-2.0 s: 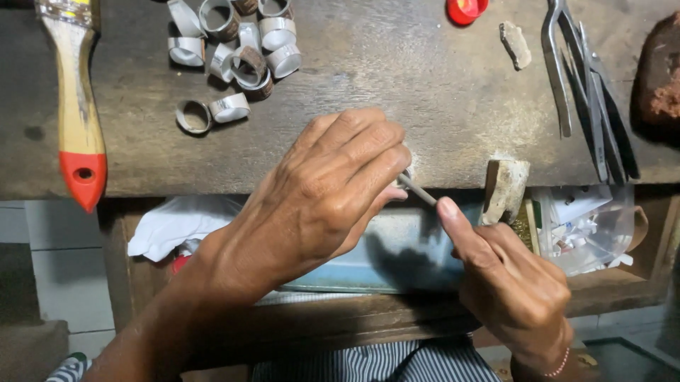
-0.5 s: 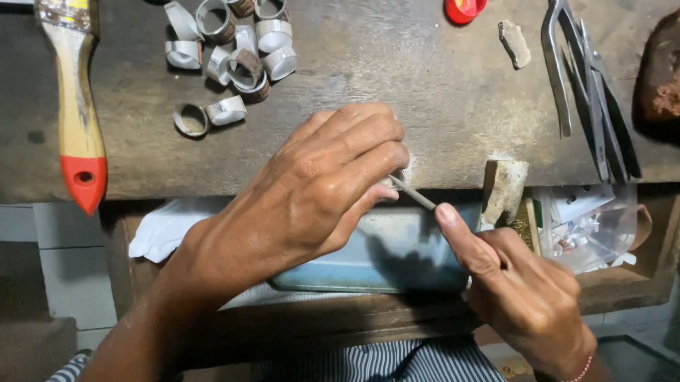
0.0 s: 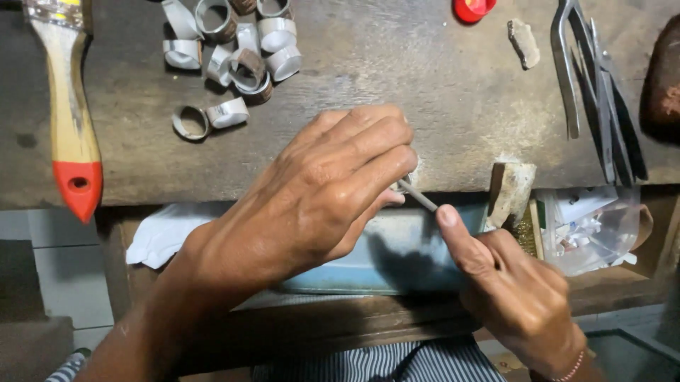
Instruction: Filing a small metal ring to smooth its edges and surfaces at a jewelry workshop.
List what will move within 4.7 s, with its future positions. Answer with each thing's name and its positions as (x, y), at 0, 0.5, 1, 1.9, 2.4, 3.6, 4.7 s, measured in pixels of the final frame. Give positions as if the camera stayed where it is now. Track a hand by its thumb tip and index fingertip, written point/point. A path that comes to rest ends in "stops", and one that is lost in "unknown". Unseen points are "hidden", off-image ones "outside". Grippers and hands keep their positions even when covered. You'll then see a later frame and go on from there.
metal needle file with red handle: (426, 203) (423, 198) (410, 188) (409, 189) (407, 182) (414, 188) (422, 192)
right hand: (489, 245)/(445, 215) (474, 240)/(441, 211) (466, 223)/(421, 197) (465, 223)/(420, 197) (453, 219)/(417, 190) (462, 224)/(427, 199) (479, 222)/(438, 203)

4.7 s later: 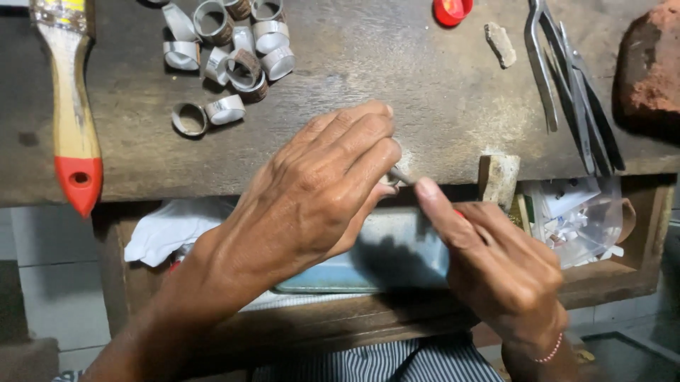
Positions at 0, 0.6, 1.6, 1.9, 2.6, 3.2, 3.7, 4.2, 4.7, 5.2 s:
metal needle file with red handle: (409, 180) (418, 193) (433, 195) (440, 201) (423, 203) (445, 198) (418, 201) (420, 196) (416, 196) (446, 193)
left hand: (385, 184)/(387, 163) (382, 176)/(387, 163) (386, 184)/(396, 157) (397, 195)/(392, 159) (394, 181)/(389, 160) (396, 187)/(391, 157) (392, 183)/(396, 158) (392, 180)/(393, 159) (390, 183)/(389, 163) (389, 186)/(393, 164)
right hand: (464, 207)/(424, 189) (478, 221)/(438, 204) (470, 220)/(457, 206) (470, 227)/(466, 211) (495, 237)/(444, 212) (495, 218)/(469, 206) (488, 244)/(442, 210) (508, 229)/(440, 206) (497, 229)/(436, 203) (483, 228)/(470, 198)

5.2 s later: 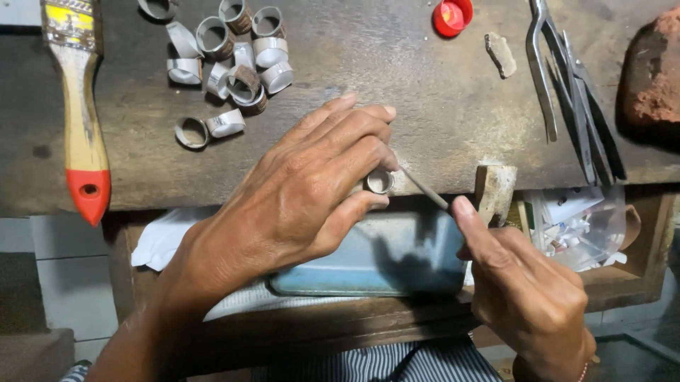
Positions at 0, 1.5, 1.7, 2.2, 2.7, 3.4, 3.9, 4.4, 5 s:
metal needle file with red handle: (439, 201) (401, 186) (409, 205) (412, 206) (399, 187) (385, 189) (387, 182) (394, 188) (398, 187)
left hand: (382, 194)/(384, 174) (383, 190)/(383, 175) (382, 179)/(378, 185) (384, 190)/(378, 184) (388, 194)/(389, 167) (377, 193)/(373, 182) stops
right hand: (476, 236)/(462, 207) (458, 222)/(419, 193) (475, 237)/(429, 213) (483, 237)/(433, 213) (460, 225)/(417, 195) (435, 218)/(398, 200) (434, 206)/(395, 190) (454, 215)/(409, 197) (453, 219)/(414, 194)

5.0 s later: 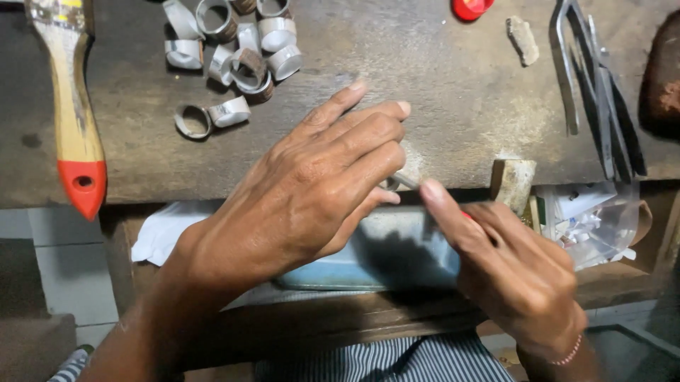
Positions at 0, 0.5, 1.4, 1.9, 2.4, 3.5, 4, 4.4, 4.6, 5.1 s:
metal needle file with red handle: (412, 184) (414, 187) (399, 178) (449, 198) (428, 215) (413, 209) (409, 208) (412, 198) (419, 199) (423, 212)
left hand: (394, 191)/(389, 175) (394, 189)/(389, 176) (388, 190)/(390, 180) (407, 208)/(401, 173) (409, 195)/(402, 169) (357, 168)/(384, 186) (355, 166)/(388, 182) (390, 199)/(399, 183) (403, 192)/(397, 177) (393, 174)/(387, 184)
right hand: (469, 220)/(429, 192) (474, 216)/(428, 194) (450, 210)/(407, 186) (489, 243)/(471, 215) (493, 248)/(449, 225) (462, 245)/(431, 218) (466, 243)/(426, 218) (479, 227)/(430, 204) (482, 224)/(439, 207) (484, 243)/(442, 223)

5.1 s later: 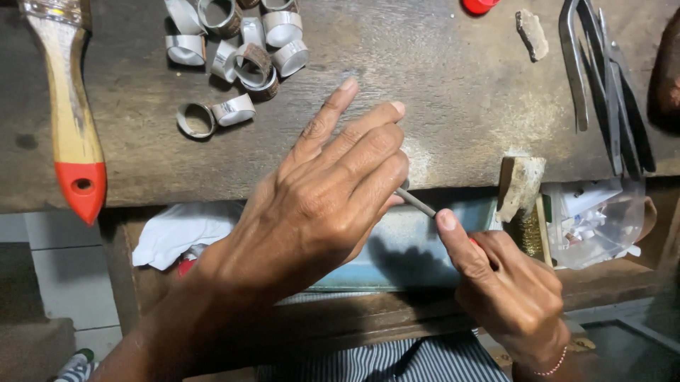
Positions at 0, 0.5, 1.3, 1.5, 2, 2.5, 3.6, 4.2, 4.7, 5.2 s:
small metal ring: (402, 187) (402, 186) (400, 186) (402, 184) (405, 186) (465, 252) (459, 248) (461, 240) (457, 239) (453, 237)
metal needle file with red handle: (426, 209) (429, 210) (407, 181) (429, 208) (468, 210) (463, 241) (469, 237) (467, 218) (462, 217) (458, 215)
left hand: (396, 170)/(391, 179) (395, 170)/(395, 180) (395, 180)/(394, 180) (397, 177)/(395, 180) (424, 196)/(409, 173) (482, 275)/(471, 242) (469, 270)/(475, 233) (469, 260)/(474, 226) (460, 263)/(460, 225) (454, 263)/(452, 224)
right hand: (488, 239)/(445, 219) (484, 236)/(450, 222) (463, 207)/(421, 184) (494, 234)/(448, 219) (488, 244)/(500, 214) (476, 259)/(468, 246) (480, 250)/(471, 237) (479, 232)/(475, 216) (477, 232)/(470, 217) (475, 229)/(466, 213)

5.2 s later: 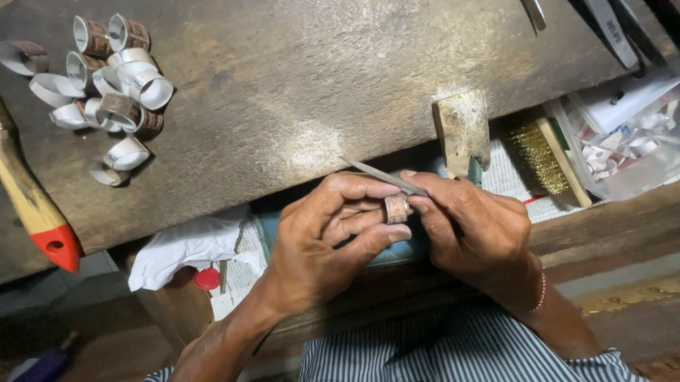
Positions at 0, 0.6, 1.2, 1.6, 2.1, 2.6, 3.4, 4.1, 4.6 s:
small metal ring: (396, 209) (393, 206) (395, 205) (394, 205) (393, 206) (395, 207) (401, 215) (358, 212) (291, 165)
metal needle file with red handle: (399, 184) (395, 184) (392, 185) (389, 187) (387, 189) (386, 190) (388, 188) (380, 175) (380, 168)
left hand: (402, 237)/(389, 196) (399, 225)/(385, 197) (400, 225)/(385, 194) (400, 224)/(387, 192) (398, 224)/(386, 187) (395, 222)/(390, 184) (403, 237)/(398, 205) (356, 221)/(350, 195) (282, 173)/(284, 148)
right hand: (420, 195)/(412, 178) (418, 198)/(409, 180) (412, 200)/(408, 177) (413, 201)/(406, 179) (411, 202)/(405, 180) (411, 204)/(406, 185) (416, 209)/(414, 173) (425, 218)/(403, 174) (438, 204)/(402, 176)

